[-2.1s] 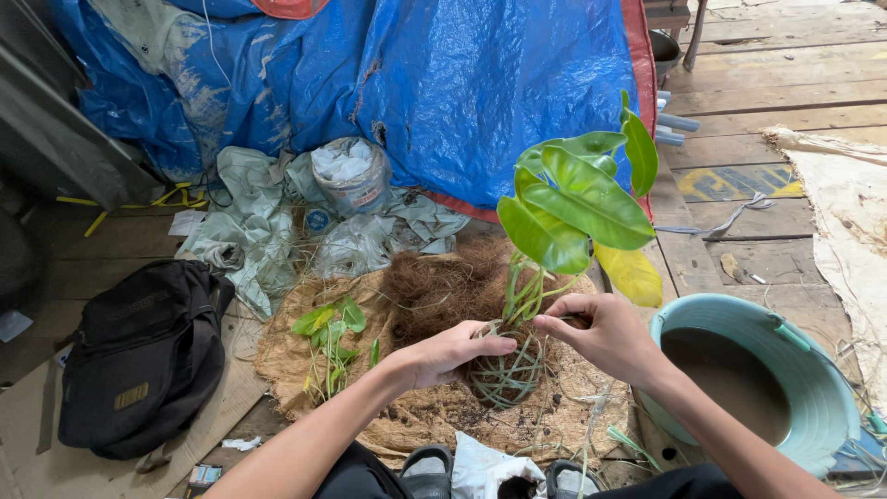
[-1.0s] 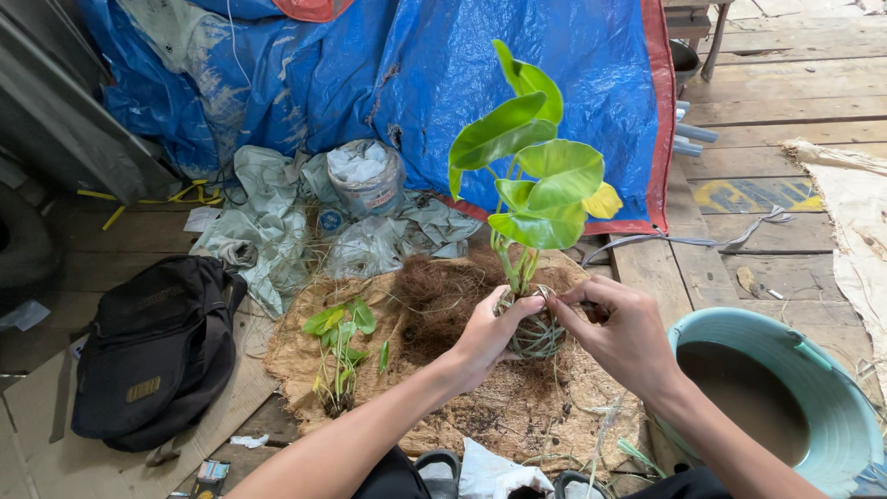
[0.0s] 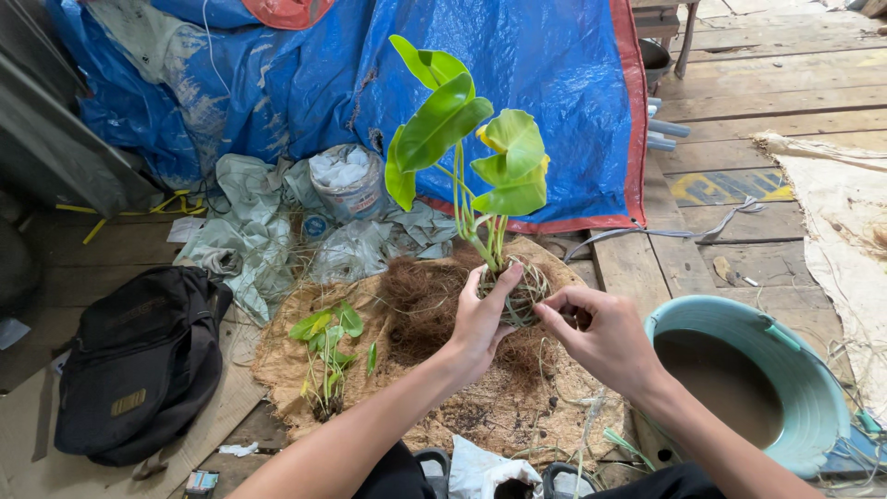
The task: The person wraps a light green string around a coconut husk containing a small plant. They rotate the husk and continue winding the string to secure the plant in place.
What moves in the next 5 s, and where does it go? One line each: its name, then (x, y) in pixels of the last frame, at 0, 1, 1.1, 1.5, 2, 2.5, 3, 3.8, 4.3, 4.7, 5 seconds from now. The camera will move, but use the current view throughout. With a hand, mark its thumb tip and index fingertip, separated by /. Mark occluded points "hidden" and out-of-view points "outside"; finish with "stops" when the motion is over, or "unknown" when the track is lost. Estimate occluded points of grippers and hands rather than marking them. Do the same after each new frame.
leafy plant in coconut husk ball: (516, 292) (486, 280) (480, 278) (468, 273) (466, 275) (479, 279) (512, 286) (530, 306) (517, 353) (499, 352) (474, 317)
light green string: (536, 308) (501, 322) (496, 323) (487, 317) (485, 321) (500, 324) (531, 333) (552, 350) (547, 334) (531, 335) (522, 329)
left hand: (515, 268)/(509, 267) (487, 281)/(469, 266) (482, 278)/(473, 270) (474, 282)/(442, 261) (484, 284)/(440, 262) (493, 287)/(475, 277) (514, 292)/(505, 279) (521, 306)/(521, 297) (508, 345)/(515, 330) (492, 355)/(500, 323) (461, 328)/(463, 300)
right hand: (539, 311)/(542, 309) (506, 328)/(514, 344) (503, 329)/(509, 347) (491, 327)/(492, 339) (492, 327)/(486, 335) (504, 327)/(496, 338) (532, 340)/(532, 354) (551, 351)/(555, 363) (558, 360)/(547, 348) (540, 351)/(531, 342) (530, 341)/(534, 349)

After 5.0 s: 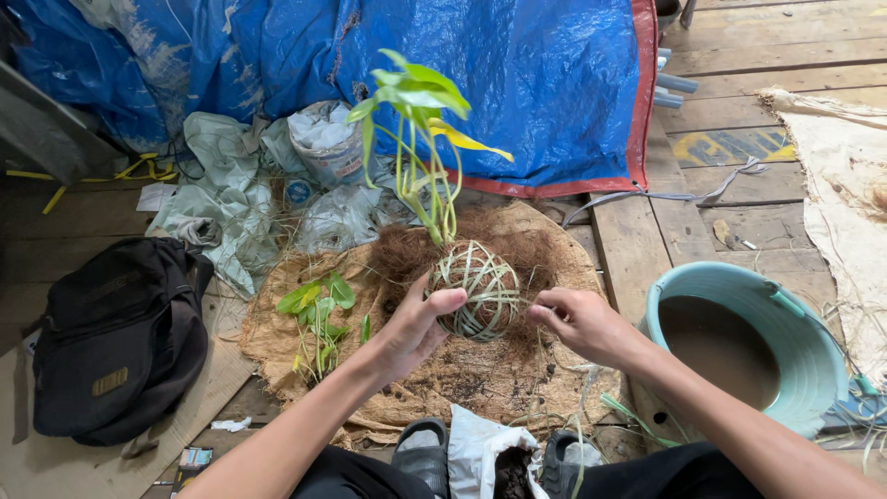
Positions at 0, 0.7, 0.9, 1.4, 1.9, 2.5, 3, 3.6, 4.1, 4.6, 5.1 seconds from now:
leafy plant in coconut husk ball: (475, 291) (514, 311) (514, 302) (500, 291) (505, 301) (526, 323) (555, 322) (561, 342) (558, 330) (568, 323) (532, 251)
light green string: (524, 301) (544, 293) (546, 289) (521, 348) (534, 335) (561, 324) (568, 365) (573, 384) (568, 372) (550, 363) (574, 385)
white bag of soil: (495, 459) (495, 459) (495, 459) (495, 459) (495, 459) (495, 459) (495, 459) (502, 472) (496, 402) (453, 342) (450, 366)
left hand: (465, 304)/(462, 272) (506, 309)/(511, 292) (501, 291)/(522, 292) (490, 276)/(505, 289) (495, 292)/(513, 294) (517, 308)/(535, 314) (558, 314)/(550, 305) (573, 338)/(554, 316) (560, 327)/(559, 315) (571, 319)/(568, 297) (517, 244)/(552, 242)
right hand: (532, 313)/(536, 321) (552, 299)/(539, 293) (552, 294)/(538, 296) (509, 376)/(508, 364) (525, 349)/(518, 351) (550, 330)/(541, 329) (536, 455)/(517, 432) (474, 434)/(475, 423) (482, 371)/(477, 351) (424, 313)/(432, 302) (566, 424)/(586, 403)

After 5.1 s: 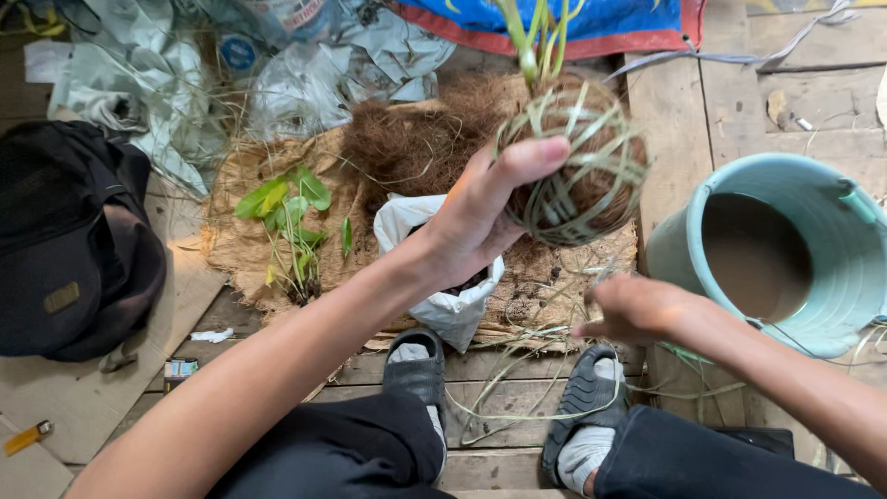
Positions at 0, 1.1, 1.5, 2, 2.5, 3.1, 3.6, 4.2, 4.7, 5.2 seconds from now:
leafy plant in coconut husk ball: (571, 161) (393, 116) (467, 186) (478, 182) (394, 122) (445, 150) (494, 206) (532, 205) (529, 164) (523, 147)
light green string: (581, 298) (587, 112) (528, 201) (551, 167) (512, 206) (522, 198) (558, 166) (581, 147) (585, 137) (577, 76)
left hand: (559, 156)/(594, 142) (334, 110)/(413, 50) (431, 181)/(488, 177) (441, 170)/(515, 164) (304, 97)/(410, 71) (388, 119)/(479, 106) (471, 197)/(506, 172) (540, 233)/(539, 161) (533, 185)/(526, 124) (541, 195)/(514, 101)
right hand: (571, 340)/(591, 316) (767, 78)/(718, 97) (586, 229)/(573, 170) (573, 190)/(529, 201) (552, 260)/(532, 267) (558, 237)/(530, 227) (589, 144)/(573, 175) (603, 149)/(589, 151) (599, 146)/(599, 127) (613, 75)/(607, 61)

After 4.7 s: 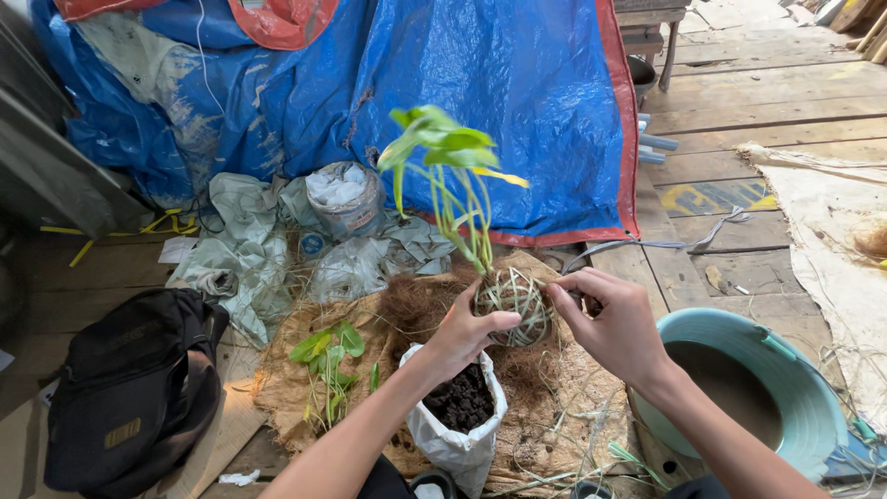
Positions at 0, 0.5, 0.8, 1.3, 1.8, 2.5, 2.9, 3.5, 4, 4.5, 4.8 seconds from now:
leafy plant in coconut husk ball: (514, 306) (507, 295) (506, 299) (509, 294) (503, 292) (526, 286) (531, 282) (516, 281) (533, 304) (529, 312) (527, 313)
light green string: (543, 287) (529, 253) (520, 278) (532, 319) (526, 316) (553, 326) (553, 322) (528, 320) (559, 333) (562, 324) (561, 314)
left hand: (516, 320)/(511, 281) (521, 325)/(500, 267) (528, 322)/(509, 273) (516, 296)/(503, 272) (508, 289)/(495, 281) (530, 278)/(505, 274) (531, 272)/(509, 269) (511, 266)/(502, 277) (504, 276)/(538, 292) (512, 283)/(542, 298) (512, 285)/(537, 301)
right hand: (552, 292)/(552, 282) (548, 253)/(544, 246) (530, 285)/(533, 276) (536, 322)/(537, 321) (527, 326)/(530, 335) (561, 336)/(553, 349) (558, 334)/(553, 349) (532, 329)/(520, 344) (552, 334)/(539, 335) (564, 333)/(556, 323) (565, 329)/(565, 328)

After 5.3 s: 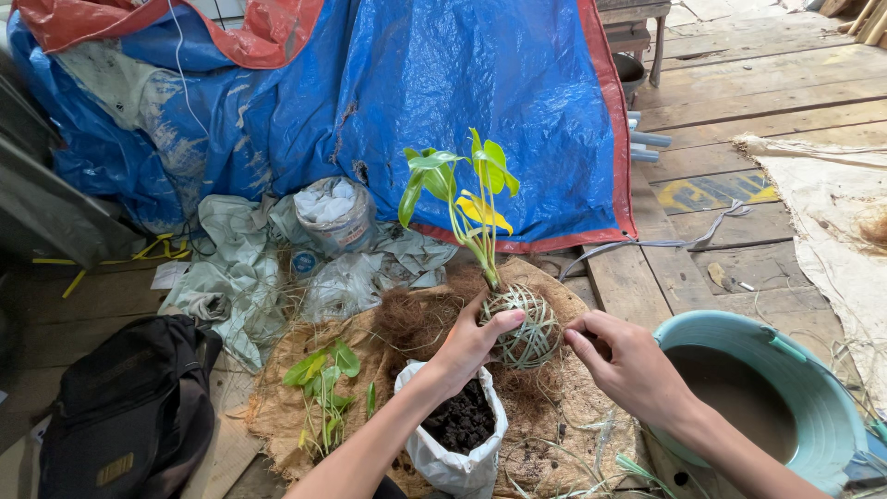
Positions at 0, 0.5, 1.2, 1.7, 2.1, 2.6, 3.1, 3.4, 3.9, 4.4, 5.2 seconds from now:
leafy plant in coconut husk ball: (521, 327) (520, 328) (554, 327) (535, 345) (523, 354) (520, 338) (519, 328) (520, 316) (535, 303) (563, 294) (523, 332)
light green string: (560, 330) (558, 331) (577, 332) (558, 342) (556, 337) (552, 320) (555, 306) (552, 303) (554, 307) (583, 307) (557, 309)
left hand: (521, 319)/(505, 290) (539, 327)/(518, 297) (555, 328)/(522, 288) (514, 305)/(546, 322) (512, 322)/(525, 325) (510, 311)/(501, 302) (522, 306)/(500, 288) (525, 299)/(513, 286) (527, 297)/(499, 281) (509, 280)/(499, 261) (523, 318)/(526, 301)
right hand: (568, 338)/(567, 336) (565, 341)/(567, 331) (554, 338)/(582, 346) (551, 346)/(575, 359) (563, 337)/(563, 339) (558, 323)/(558, 312) (558, 314)/(562, 303) (559, 314)/(556, 299) (541, 322)/(569, 283) (583, 291)/(583, 315) (566, 311)/(567, 301)

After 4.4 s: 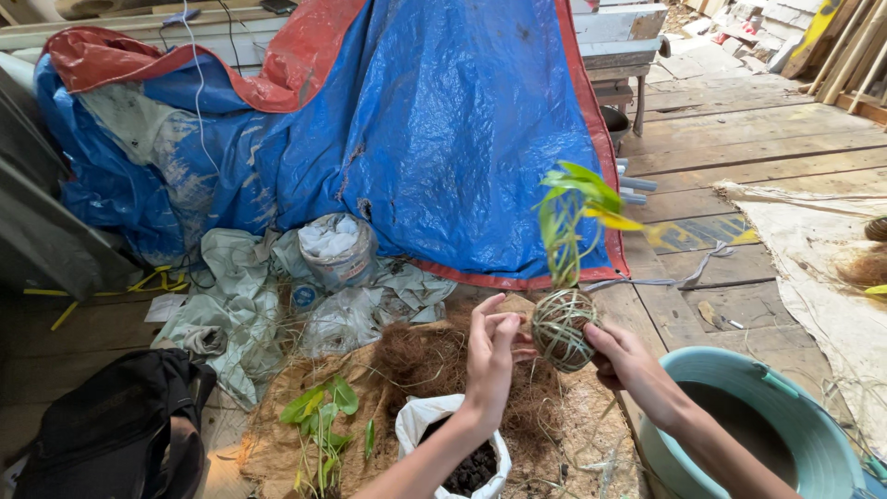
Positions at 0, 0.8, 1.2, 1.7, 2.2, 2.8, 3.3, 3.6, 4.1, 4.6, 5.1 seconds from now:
leafy plant in coconut husk ball: (565, 328) (528, 366) (531, 362) (515, 333) (511, 325) (518, 320) (545, 325) (545, 322) (521, 320) (529, 346) (521, 374)
light green string: (585, 341) (561, 343) (557, 339) (548, 343) (543, 348) (540, 364) (550, 371) (556, 367) (542, 367) (562, 380) (558, 356)
left hand: (515, 314)/(503, 295) (528, 352)/(529, 335) (543, 350)/(533, 332) (517, 315)/(507, 308) (500, 302)/(502, 298) (495, 301)/(499, 294) (549, 329)/(524, 291) (545, 322)/(533, 299) (525, 317)/(509, 298) (522, 345)/(541, 336) (511, 368)/(534, 356)
right hand: (585, 326)/(585, 350) (571, 344)/(570, 335) (567, 345)/(565, 332) (554, 349)/(556, 342) (548, 354)/(552, 363) (546, 373)/(538, 387) (553, 379)/(544, 382) (558, 375)/(550, 378) (551, 378)/(546, 377) (557, 383)/(538, 370) (561, 360)/(563, 356)

